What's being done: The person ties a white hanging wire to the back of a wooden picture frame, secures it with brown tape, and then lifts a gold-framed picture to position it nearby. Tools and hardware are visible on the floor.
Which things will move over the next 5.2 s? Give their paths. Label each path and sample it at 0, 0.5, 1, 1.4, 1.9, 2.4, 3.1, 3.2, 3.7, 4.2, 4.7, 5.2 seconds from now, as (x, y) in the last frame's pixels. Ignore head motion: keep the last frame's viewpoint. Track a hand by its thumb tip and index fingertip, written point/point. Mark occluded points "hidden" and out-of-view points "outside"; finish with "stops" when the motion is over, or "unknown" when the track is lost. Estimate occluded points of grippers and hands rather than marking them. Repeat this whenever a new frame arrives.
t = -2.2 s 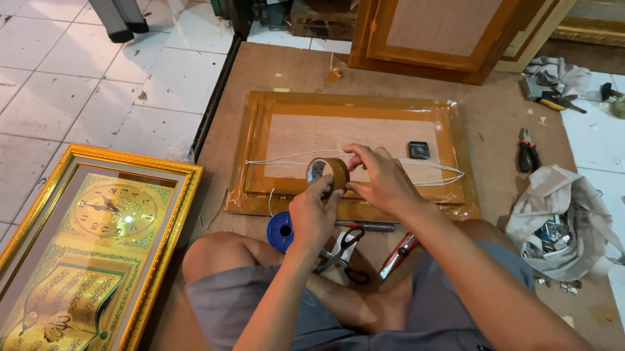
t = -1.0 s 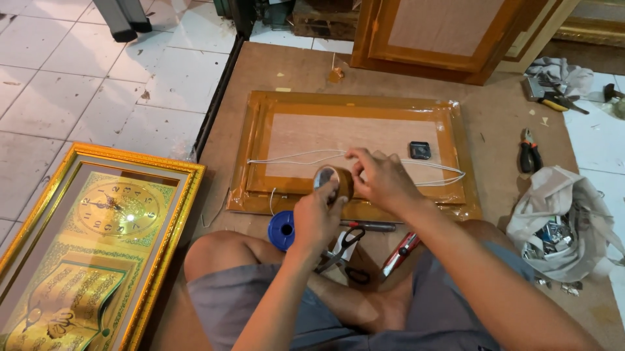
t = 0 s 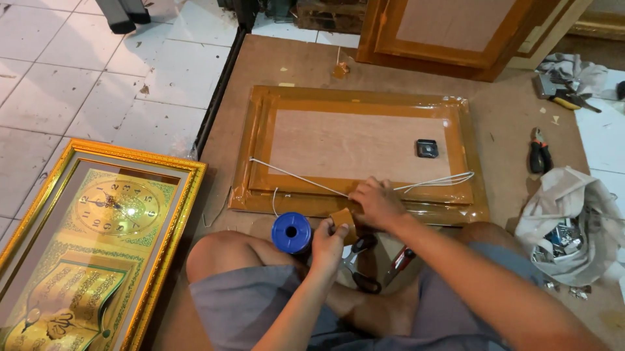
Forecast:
brown tape roll: (342, 225) (339, 229) (349, 215) (357, 208) (361, 223) (360, 241) (358, 242) (358, 232) (345, 198) stops
white hanging cord: (350, 197) (349, 207) (364, 174) stops
red utility knife: (399, 263) (399, 263) (399, 263) (399, 263) (399, 263) (399, 263) (408, 221) (413, 196) (389, 166) (377, 166) (374, 164) (384, 164)
left hand: (344, 224)/(341, 223) (345, 226)/(338, 223) (356, 222)/(355, 213) (365, 215)/(360, 201) (368, 206)/(353, 191) (367, 229)/(360, 208) (364, 233)/(357, 207) (366, 226)/(353, 192) (356, 191)/(340, 149) (358, 188)/(344, 146) (362, 186)/(349, 139) (362, 190)/(348, 138)
right hand: (352, 213)/(349, 197) (352, 219)/(353, 211) (360, 191)/(354, 184) (370, 195)/(363, 178) (368, 191)/(366, 174) (390, 237)/(380, 225) (399, 220)/(405, 217) (404, 200)/(404, 199) (391, 172)/(382, 159) (386, 172)/(377, 160) (384, 172)/(377, 160) (396, 172)/(389, 161)

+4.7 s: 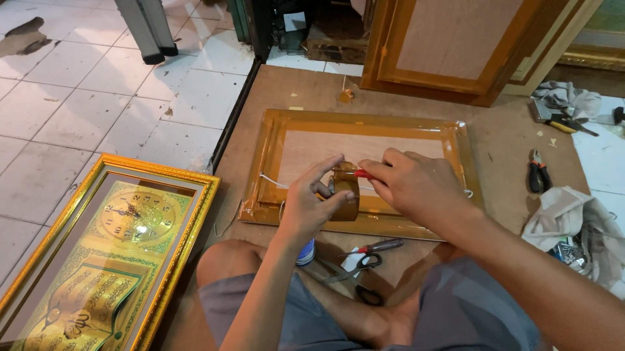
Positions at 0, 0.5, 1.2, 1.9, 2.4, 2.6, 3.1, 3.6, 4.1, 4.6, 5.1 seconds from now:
brown tape roll: (343, 202) (341, 205) (359, 249) (338, 243) (324, 240) stops
white hanging cord: (367, 189) (367, 189) (367, 189) (367, 189) (367, 189) (376, 188) (379, 186) (367, 185) (369, 185) (373, 183) (376, 181)
red utility knife: (364, 174) (374, 174) (384, 233) (381, 251) stops
small piece of brown tape: hidden (346, 161) (353, 210) (375, 164) (458, 149) (458, 159) (432, 176) (423, 180) (428, 175) (428, 175) (435, 185)
left hand: (353, 192)/(341, 151) (352, 195)/(340, 150) (364, 241)/(362, 207) (375, 197)/(356, 146) (376, 200)/(366, 168) (390, 200)/(389, 188) (416, 200)/(409, 196) (400, 190)/(404, 188) (404, 180)/(408, 184) (409, 182)/(413, 184) (411, 181)/(414, 185)
right hand: (372, 180)/(367, 170) (383, 181)/(379, 171) (383, 238)/(380, 231) (384, 151)/(374, 155) (467, 143)/(465, 143) (468, 157)/(468, 153) (435, 175)/(432, 171) (424, 182)/(422, 180) (426, 184)/(427, 173) (426, 185)/(426, 167) (425, 185)/(424, 164)

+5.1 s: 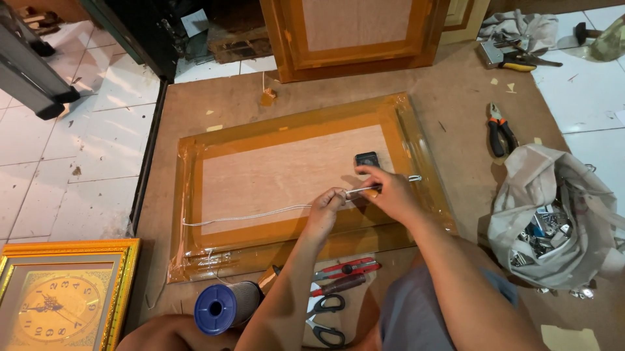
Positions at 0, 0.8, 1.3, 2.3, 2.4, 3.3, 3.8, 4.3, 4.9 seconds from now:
white hanging cord: (305, 206) (304, 205) (305, 211) (291, 224) (291, 224) (304, 217) (297, 215) (293, 217) (299, 219)
red utility knife: (348, 268) (348, 268) (348, 268) (348, 268) (348, 268) (396, 194) (365, 208) (360, 210) (353, 272)
left hand: (344, 196)/(348, 199) (354, 207)/(352, 195) (352, 198)/(352, 186) (288, 251)/(288, 239) (290, 251)/(290, 239) (360, 221)/(360, 221) (339, 199)/(342, 200) (326, 192)/(330, 187) (295, 239)/(294, 234)
right hand: (362, 195)/(354, 171) (365, 193)/(355, 172) (368, 193)/(357, 171) (331, 281)/(336, 272) (337, 276)/(338, 264) (383, 217)/(384, 206) (357, 232)/(367, 229) (351, 228)/(359, 228) (344, 272)/(343, 260)

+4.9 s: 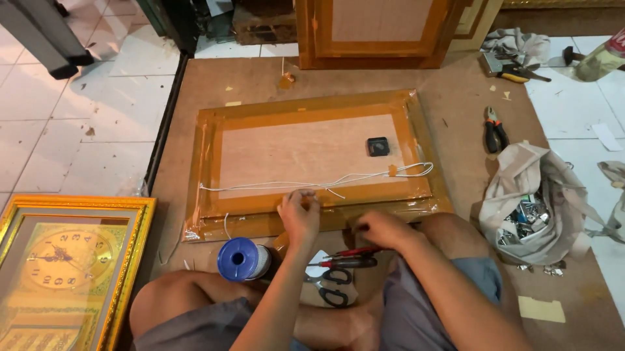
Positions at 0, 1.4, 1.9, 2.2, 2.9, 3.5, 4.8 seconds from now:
small piece of brown tape: (393, 171) (374, 166) (374, 163) (377, 161) (374, 167) (376, 163) (374, 168)
left hand: (313, 203)/(313, 198) (372, 182)/(369, 173) (370, 170)/(371, 169) stops
right hand: (357, 234)/(355, 226) (384, 170)/(380, 167) (383, 170)/(381, 167) (384, 172)/(384, 158) (377, 177)/(376, 168) (380, 170)/(383, 161) (375, 183)/(378, 173)

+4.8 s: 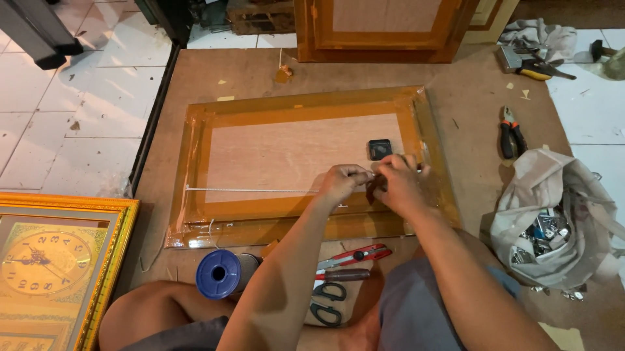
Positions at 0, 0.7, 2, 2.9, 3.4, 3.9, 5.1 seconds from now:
gold picture frame with taped wooden back: (311, 166) (311, 166) (311, 166) (307, 79) (319, 89) (286, 116) (246, 105)
white hanging cord: (308, 191) (307, 191) (304, 216) outside hidden hidden hidden
left hand: (370, 176)/(373, 176) (367, 175)/(371, 175) (303, 237)/(310, 215) (196, 60)/(161, 1) outside outside/(3, 98) outside
right hand: (375, 191)/(379, 180) (381, 174)/(382, 165) (331, 248)/(318, 213) (275, 59)/(291, 53) outside (277, 18)/(289, 14) outside

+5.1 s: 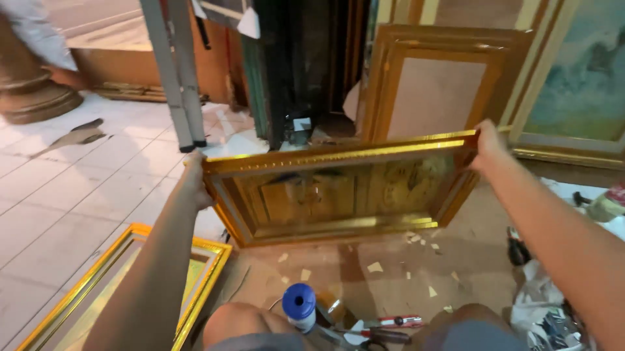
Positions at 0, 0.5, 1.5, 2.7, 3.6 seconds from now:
gold picture frame with taped wooden back: (340, 193) (202, 182) (56, 340) outside (90, 339)
left hand: (212, 154)/(214, 162) outside outside outside (223, 301)/(207, 279)
right hand: (471, 127)/(471, 131) (327, 95)/(331, 92) (181, 212)/(193, 193) (212, 234)/(222, 246) (366, 248)/(355, 235)

